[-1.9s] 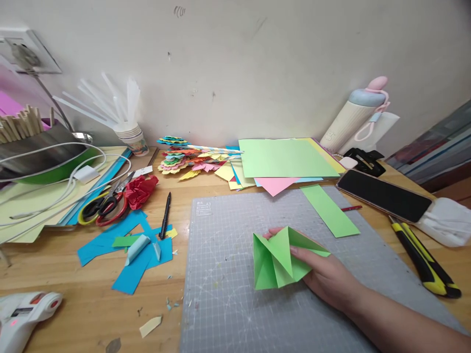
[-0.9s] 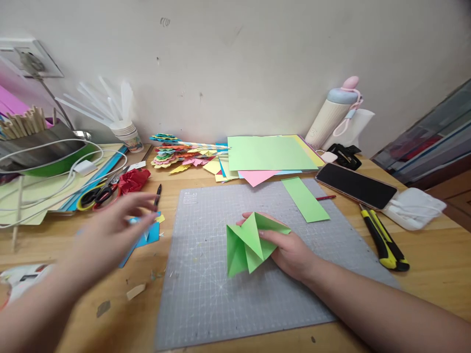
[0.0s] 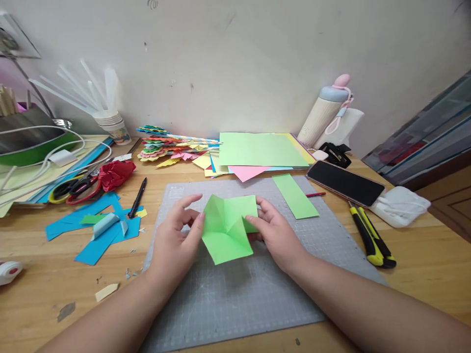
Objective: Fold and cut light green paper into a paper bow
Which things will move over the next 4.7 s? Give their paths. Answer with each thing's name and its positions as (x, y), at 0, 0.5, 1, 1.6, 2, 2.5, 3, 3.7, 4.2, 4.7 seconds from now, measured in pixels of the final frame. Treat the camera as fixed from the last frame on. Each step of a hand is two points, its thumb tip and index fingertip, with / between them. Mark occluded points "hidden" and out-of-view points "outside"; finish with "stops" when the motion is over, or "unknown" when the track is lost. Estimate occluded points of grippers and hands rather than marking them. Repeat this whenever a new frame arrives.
creased light green paper square: (228, 228) (228, 231) (228, 242) (228, 241) (228, 244) (226, 226) (223, 223) (230, 224) stops
left hand: (203, 215)/(200, 198) (209, 229)/(218, 220) (198, 245)/(221, 239) (215, 266)/(228, 244) (208, 260)/(225, 255) (220, 240)/(214, 253) (220, 234)/(211, 236) (218, 233)/(213, 216) stops
right hand: (245, 212)/(243, 200) (246, 234)/(237, 233) (254, 228)/(238, 235) (250, 262)/(230, 246) (247, 266)/(230, 252) (235, 237)/(243, 247) (233, 249)/(228, 243) (228, 264)/(222, 248) (235, 259)/(230, 250) (227, 266)/(223, 250)

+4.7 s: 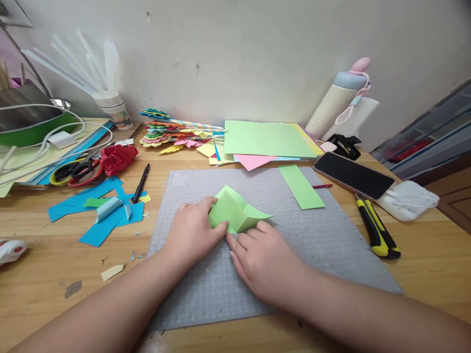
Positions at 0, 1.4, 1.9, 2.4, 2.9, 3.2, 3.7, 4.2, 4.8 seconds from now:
creased light green paper square: (235, 211) (227, 224) (231, 232) (233, 213) stops
left hand: (223, 221)/(217, 203) (204, 237)/(219, 242) (215, 250)/(228, 247) (226, 230)/(222, 241) (226, 224)/(215, 232) (226, 223)/(218, 230) (223, 224)/(215, 229) (223, 225)/(214, 228) (214, 234)/(202, 234)
right hand: (231, 253)/(227, 237) (254, 235)/(241, 226) (252, 246)/(238, 241) (247, 231)/(246, 235) (244, 257)/(232, 238) (245, 258)/(231, 238) (247, 259)/(229, 237) (254, 266)/(229, 237) (243, 259)/(229, 240)

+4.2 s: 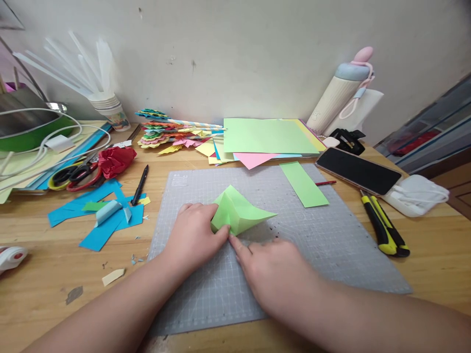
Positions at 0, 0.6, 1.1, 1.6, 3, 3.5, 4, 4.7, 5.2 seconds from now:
left hand: (225, 225)/(215, 230) (215, 235)/(203, 236) (219, 234)/(219, 243) (212, 235)/(225, 238) (229, 238)/(231, 246) (231, 227)/(221, 231) (229, 225)/(224, 209) stops
right hand: (257, 267)/(231, 237) (246, 260)/(231, 240) (249, 245)/(232, 227) (269, 234)/(263, 241) (246, 236)/(246, 240) (249, 263)/(235, 241) (258, 272)/(231, 242) (264, 275)/(236, 242) (267, 272)/(237, 244)

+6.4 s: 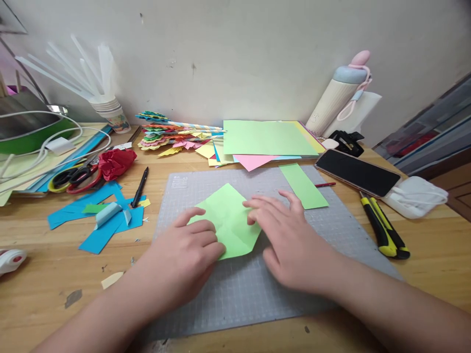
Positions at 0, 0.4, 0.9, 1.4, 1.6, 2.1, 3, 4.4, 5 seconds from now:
creased light green paper square: (227, 222) (228, 231) (230, 239) (229, 225) (230, 220) (235, 220) stops
left hand: (212, 251)/(221, 261) (208, 261)/(223, 251) (208, 261)/(225, 257) (222, 246)/(226, 251) (225, 231)/(214, 250) (225, 230)/(210, 243) (223, 226)/(211, 236) stops
right hand: (273, 243)/(249, 229) (252, 251)/(234, 243) (252, 259)/(237, 251) (243, 247)/(241, 252) (244, 236)/(244, 230) (238, 266)/(229, 248) (237, 270)/(224, 247) (246, 267)/(232, 249) (244, 269)/(227, 248)

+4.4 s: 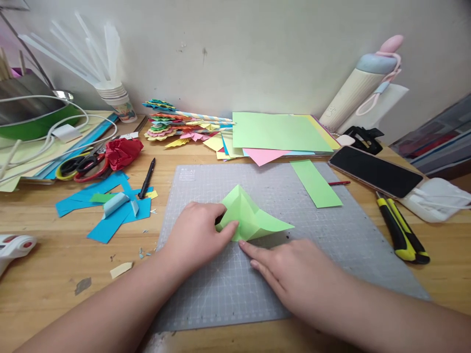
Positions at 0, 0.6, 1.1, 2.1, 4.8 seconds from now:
creased light green paper square: (246, 217) (246, 216) (247, 221) (248, 239) (229, 235)
left hand: (234, 222)/(219, 232) (234, 223)/(220, 233) (209, 235)/(212, 243) (235, 270)/(233, 270) (225, 205)/(212, 184)
right hand: (255, 263)/(240, 245) (253, 265)/(235, 243) (268, 312)/(266, 314) (274, 253)/(254, 233) unknown

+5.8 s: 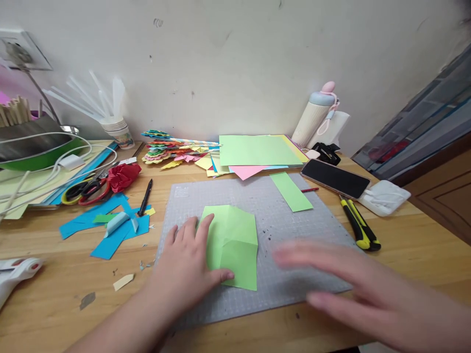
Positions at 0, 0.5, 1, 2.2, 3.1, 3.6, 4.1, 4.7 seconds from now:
creased light green paper square: (230, 244) (228, 246) (231, 228) (230, 226) (232, 239) (231, 242) (228, 228) (224, 237)
left hand: (227, 269)/(210, 218) (226, 263)/(216, 215) (226, 239)/(217, 212) (206, 212)/(207, 201) (228, 244)/(214, 195) (232, 250)/(218, 198) (206, 212)/(216, 206) (215, 216)/(226, 214)
right hand: (308, 304)/(282, 261) (235, 262)/(222, 209) (235, 231)/(239, 192) (251, 200)/(250, 187) (241, 213)/(237, 206) (244, 214)/(237, 206) (246, 207)/(242, 202) (226, 256)/(230, 200)

